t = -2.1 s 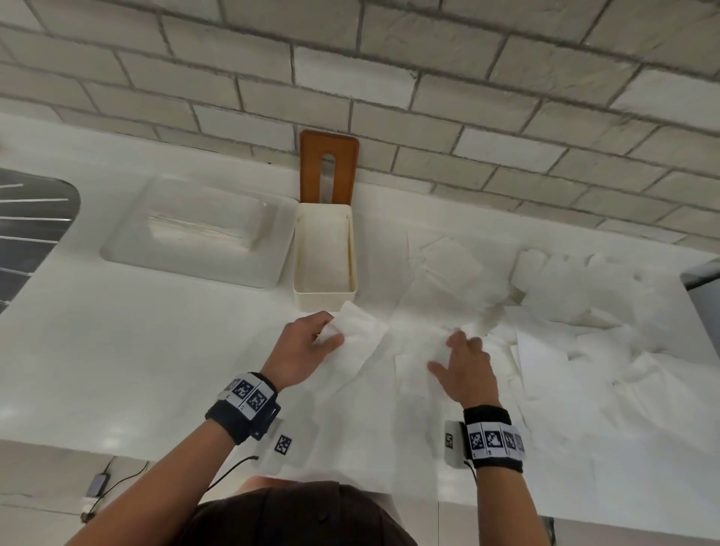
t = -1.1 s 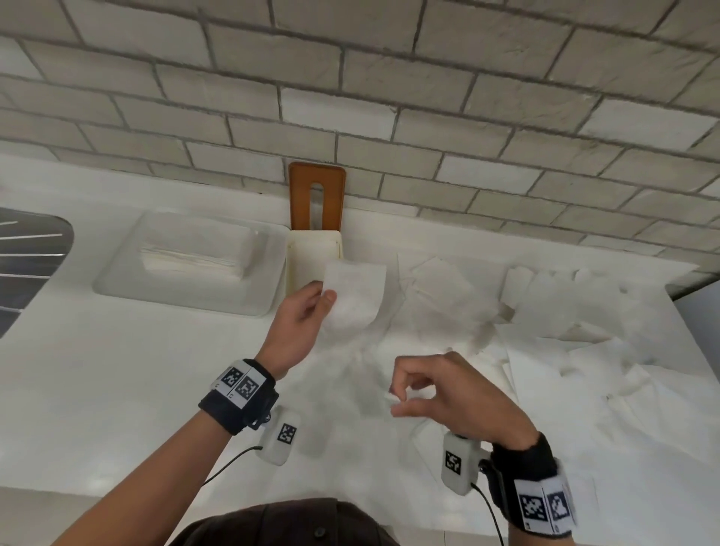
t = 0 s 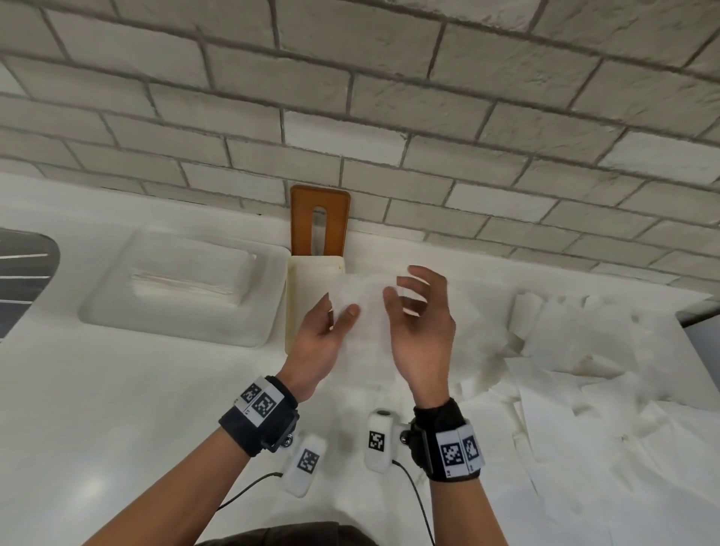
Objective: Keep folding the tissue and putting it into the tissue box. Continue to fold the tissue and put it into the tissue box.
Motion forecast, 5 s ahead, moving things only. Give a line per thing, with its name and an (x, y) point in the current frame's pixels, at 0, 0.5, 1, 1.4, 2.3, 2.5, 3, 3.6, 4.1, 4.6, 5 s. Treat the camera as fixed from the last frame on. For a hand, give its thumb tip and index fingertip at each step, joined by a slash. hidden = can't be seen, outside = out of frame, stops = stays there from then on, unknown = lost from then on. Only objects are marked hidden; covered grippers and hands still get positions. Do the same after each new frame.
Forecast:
white tissue: (364, 321) (328, 297) (320, 297) (326, 304) (326, 304) (326, 304) hidden hidden hidden hidden hidden
bunch of white tissues: (451, 328) (451, 328) (451, 328) (451, 328) (411, 331) (403, 351) (350, 294) (315, 280) (262, 272) (229, 283) (264, 295)
white tissue: hidden hidden hidden hidden hidden hidden (384, 363) (336, 331) (328, 318) (317, 265) (323, 296)
left hand: (353, 301)/(359, 293) (321, 267)/(318, 267) (307, 299)/(307, 276) (326, 344)/(321, 296) (401, 315)/(404, 316) (387, 306)/(397, 312) (351, 285)/(346, 283) (328, 283)/(320, 278) (255, 253)/(254, 263) (213, 253)/(208, 260) (240, 275)/(255, 280)
right hand: (392, 289)/(411, 272) (349, 320)/(356, 314) (326, 324)/(338, 307) (403, 297)/(409, 291) (447, 322)/(460, 308) (438, 329)/(446, 343) (401, 325)/(407, 324) (342, 296)/(362, 276) (329, 270)/(333, 263) (323, 307)/(322, 307) (320, 314)/(318, 313)

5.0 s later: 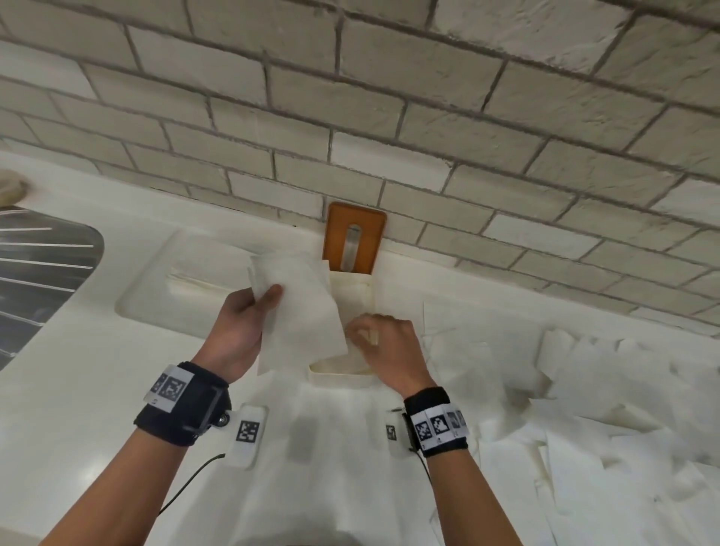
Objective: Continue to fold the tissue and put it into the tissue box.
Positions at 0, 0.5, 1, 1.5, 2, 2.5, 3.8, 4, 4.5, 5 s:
bunch of white tissues: (298, 310) (342, 337) (334, 338) (308, 325) (274, 291) (301, 313) (273, 314) (252, 302) (274, 304) (303, 300)
white tissue: hidden hidden hidden (349, 307) (337, 315) hidden hidden hidden hidden hidden
white tissue: hidden hidden hidden hidden hidden hidden (345, 302) (358, 246) (343, 313) (337, 345)
left hand: (277, 289)/(290, 294) (318, 283)/(340, 295) (338, 301)/(335, 303) (316, 295)/(311, 292) (262, 266)/(265, 288) (318, 304)/(309, 291) (249, 266)/(259, 302) (229, 267)/(244, 296) (259, 271)/(263, 305) (297, 275)/(291, 314)
right hand: (349, 333)/(347, 332) (369, 318)/(358, 328) (361, 326)/(365, 343) (347, 321)/(347, 315) (353, 319)/(360, 300) (320, 291)/(328, 265) (354, 261)/(355, 254) (367, 228)/(375, 231) (335, 353)/(335, 354) (335, 315)/(343, 296)

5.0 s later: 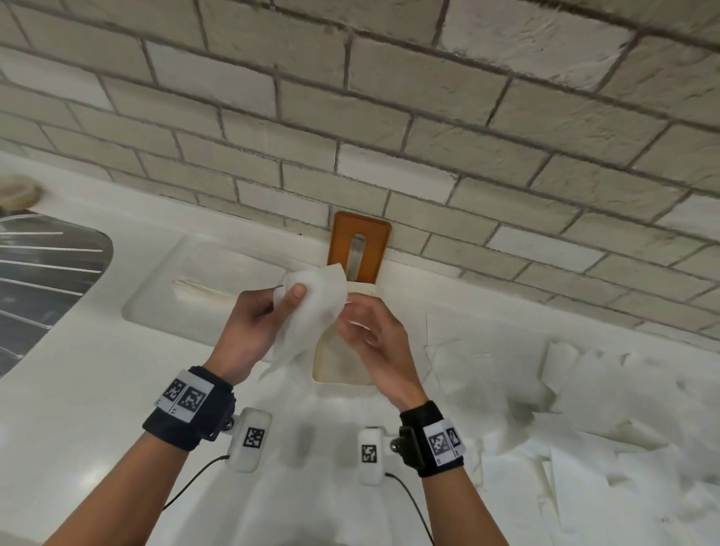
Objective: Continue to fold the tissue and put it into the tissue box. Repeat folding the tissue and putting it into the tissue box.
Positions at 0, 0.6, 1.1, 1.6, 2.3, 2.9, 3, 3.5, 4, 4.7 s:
bunch of white tissues: (308, 310) (386, 357) (369, 366) (367, 307) (353, 344) (379, 342) stops
small bunch of white tissues: hidden (475, 382) (475, 382) (475, 382) (475, 382) (475, 382) (484, 379) (581, 453) (513, 453) (681, 531)
left hand: (302, 284)/(295, 322) (316, 275)/(343, 310) (315, 274)/(353, 296) (338, 255)/(353, 265) (357, 332)/(367, 319) (349, 369)/(365, 312) (371, 352)/(377, 310) (440, 374)/(417, 331) (425, 359)/(422, 358) (434, 324)/(424, 327)
right hand: (339, 324)/(347, 305) (387, 320)/(401, 309) (377, 317)/(390, 308) (376, 328)/(396, 312) (350, 352)/(359, 342) (455, 371)/(495, 371) (450, 381)/(494, 379) (467, 372)/(481, 354) (471, 389)/(478, 379) (464, 341)/(468, 332)

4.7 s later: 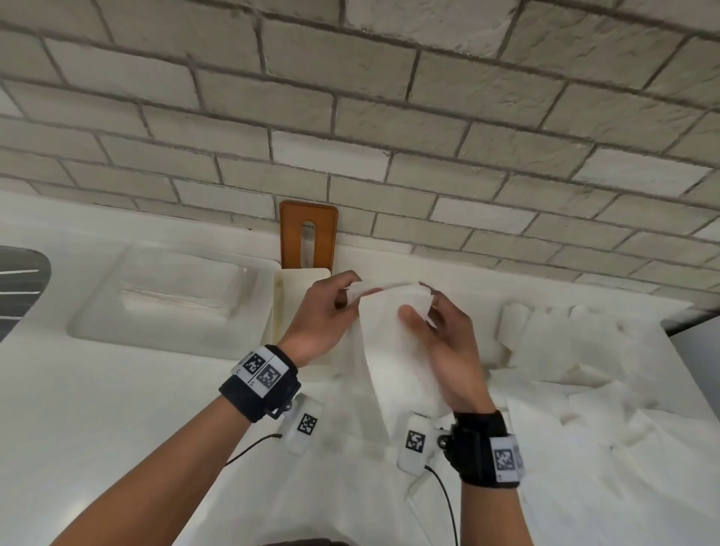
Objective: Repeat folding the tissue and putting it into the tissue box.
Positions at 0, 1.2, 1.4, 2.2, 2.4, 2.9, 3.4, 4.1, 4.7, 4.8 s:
small bunch of white tissues: (397, 349) (299, 280) (293, 298) (288, 300) (288, 300) (288, 300) (288, 300) hidden hidden hidden
white tissue: hidden hidden hidden (355, 373) (360, 334) (290, 254) (211, 184) (294, 303) stops
white tissue: hidden hidden hidden hidden hidden (329, 343) (305, 252) hidden hidden hidden
left hand: (374, 293)/(368, 298) (299, 277)/(274, 263) (280, 295)/(280, 282) (332, 330)/(333, 315) (349, 319)/(334, 320) (277, 237)/(268, 237) (161, 167)/(149, 164) (283, 266)/(283, 259) (302, 343)/(296, 341) (291, 329)/(292, 326)
right hand: (403, 305)/(408, 297) (327, 318)/(328, 309) (317, 339)/(313, 324) (368, 365)/(376, 355) (367, 338)/(374, 335) (341, 302)/(349, 297) (318, 286)/(314, 284) (336, 269)/(337, 260) (312, 313)/(301, 291) (309, 314)/(305, 292)

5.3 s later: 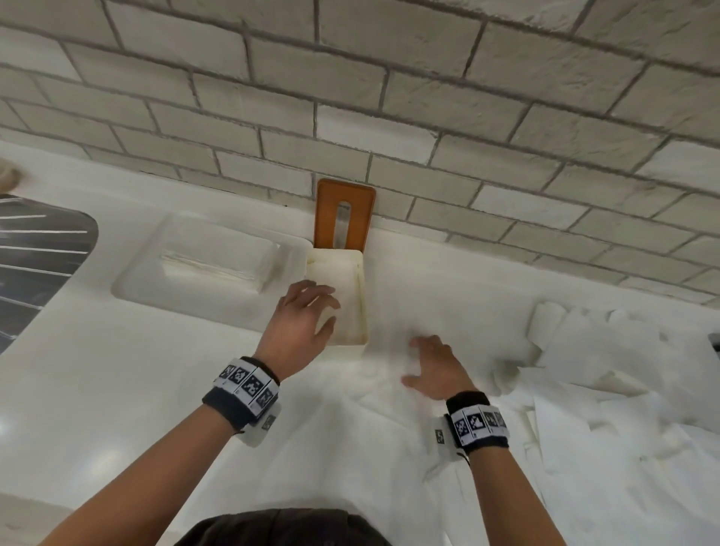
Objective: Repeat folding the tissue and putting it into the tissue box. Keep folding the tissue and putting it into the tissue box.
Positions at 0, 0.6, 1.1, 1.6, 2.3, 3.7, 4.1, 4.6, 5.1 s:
white tissue: (388, 400) (409, 395) (347, 272) (327, 325) hidden hidden hidden hidden hidden
white tissue: hidden (423, 355) (421, 329) (341, 260) (336, 293) (336, 293) (336, 293) hidden hidden
white tissue: hidden hidden hidden hidden (372, 411) (392, 379) (383, 355) (350, 302) (336, 296)
left hand: (329, 320)/(334, 308) (386, 392)/(378, 391) (323, 284)/(319, 258) (307, 302)/(305, 290) (342, 391)/(333, 390) (364, 377)/(364, 369) (374, 339)/(374, 338) (328, 293)/(338, 281) (327, 313)/(327, 281)
right hand: (405, 373)/(412, 344) (438, 362)/(433, 374) (437, 304)/(458, 278) (341, 270)/(349, 244) (388, 385)/(399, 377) (378, 379)/(383, 352) (418, 321)/(381, 325) (356, 276)/(387, 253) (390, 325)/(388, 306)

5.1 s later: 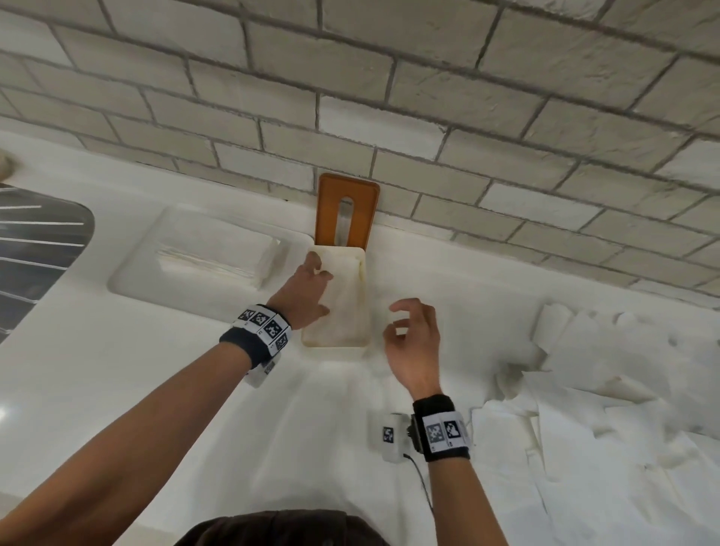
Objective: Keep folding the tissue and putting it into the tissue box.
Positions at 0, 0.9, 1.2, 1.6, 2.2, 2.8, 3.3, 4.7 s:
white tissue: hidden (402, 383) (386, 342) (336, 291) (341, 295) (346, 307) (346, 307) hidden
white tissue: hidden hidden hidden hidden hidden (466, 485) (448, 408) (274, 271)
white tissue: hidden hidden hidden hidden hidden hidden (486, 462) (335, 294)
left hand: (327, 313)/(327, 279) (381, 378)/(394, 366) (380, 294)/(375, 294) (327, 248)/(329, 237) (347, 316)/(351, 285) (460, 494)/(445, 459) (439, 388)/(429, 380) (257, 233)/(259, 252)
right hand: (392, 327)/(390, 308) (424, 353)/(406, 359) (418, 337)/(405, 325) (357, 312)/(358, 302) (413, 353)/(409, 340) (470, 471)/(465, 451) (485, 434)/(503, 432) (336, 333)/(341, 329)

